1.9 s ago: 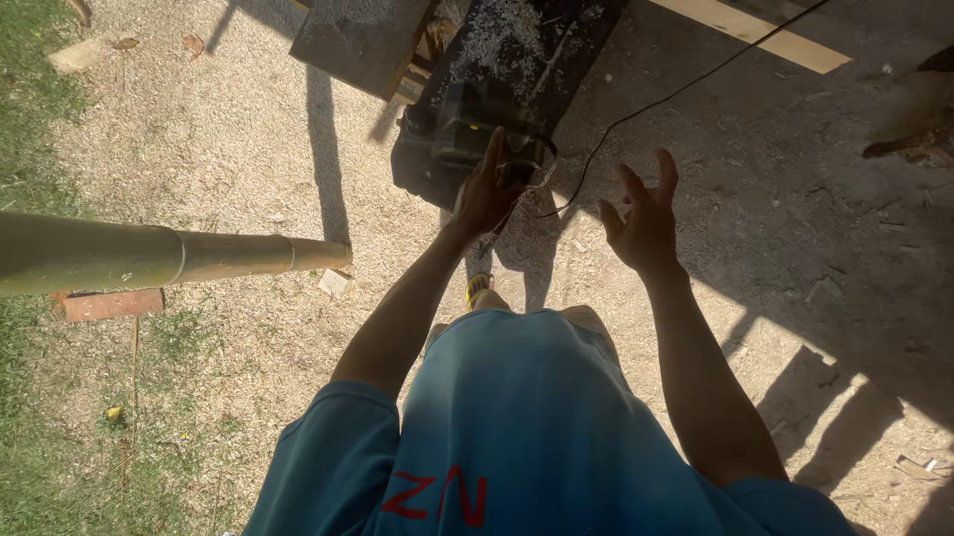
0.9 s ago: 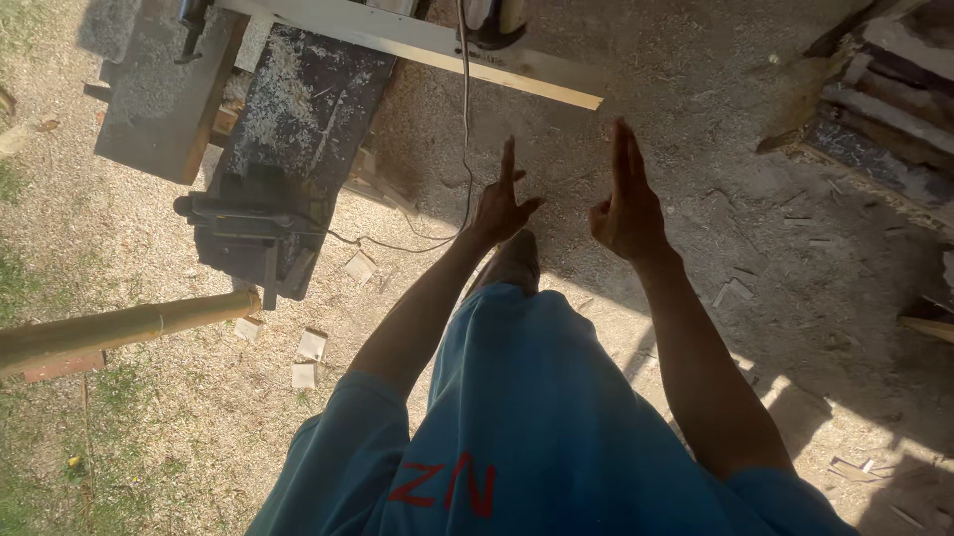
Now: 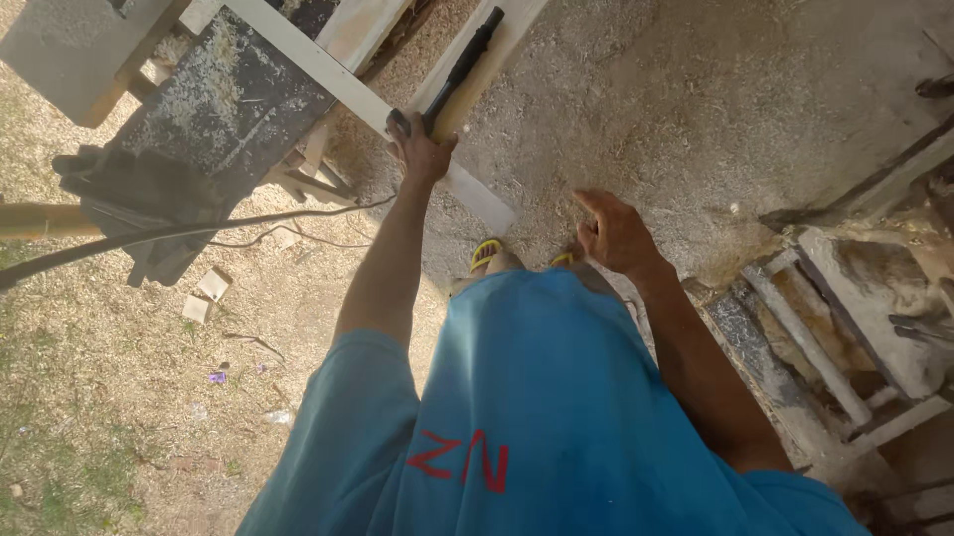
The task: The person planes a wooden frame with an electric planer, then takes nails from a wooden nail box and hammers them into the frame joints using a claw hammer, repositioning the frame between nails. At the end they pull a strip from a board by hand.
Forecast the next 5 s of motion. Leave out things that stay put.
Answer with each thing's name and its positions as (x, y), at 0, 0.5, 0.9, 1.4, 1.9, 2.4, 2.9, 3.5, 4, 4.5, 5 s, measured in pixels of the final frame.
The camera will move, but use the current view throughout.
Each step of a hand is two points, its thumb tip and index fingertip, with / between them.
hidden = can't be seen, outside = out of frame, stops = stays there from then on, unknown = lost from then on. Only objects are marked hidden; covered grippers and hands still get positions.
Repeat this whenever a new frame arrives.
black claw hammer: (446, 88) (475, 64) (783, 107) outside outside outside outside hidden hidden hidden hidden
left hand: (456, 126)/(417, 98) (469, 107)/(458, 100) (707, 79)/(708, 89) outside outside outside outside outside outside outside outside
right hand: (579, 224)/(573, 189) (630, 112)/(623, 71) (719, 94)/(715, 80) outside outside outside outside outside outside outside outside

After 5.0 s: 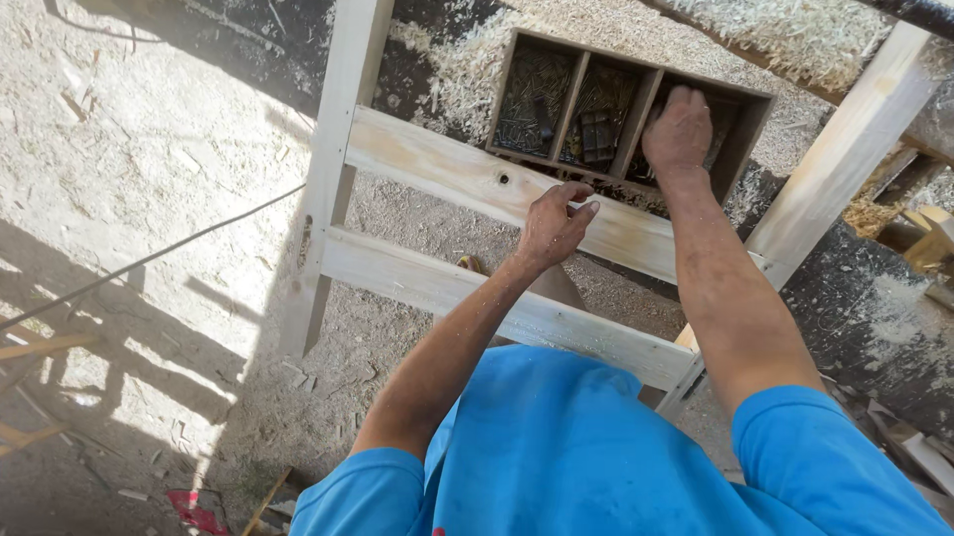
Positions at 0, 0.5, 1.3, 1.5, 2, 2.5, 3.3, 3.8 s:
thin nail-like metal tool: hidden (565, 136) (280, 230) (288, 231) (299, 228) (304, 227) (280, 247) (279, 256)
left hand: (594, 205)/(587, 189) (482, 205)/(474, 187) (354, 256)/(317, 246) (352, 262)/(319, 253) (361, 251)/(326, 244) (353, 251)/(318, 245) (345, 244)/(316, 237) (341, 256)/(313, 247)
right hand: (661, 85)/(671, 74) (554, 105)/(563, 106) (252, 215)/(261, 216) (259, 216)/(268, 216) (273, 216)/(285, 222) (279, 212)/(287, 220) (248, 221)/(262, 227) (254, 222)/(260, 233)

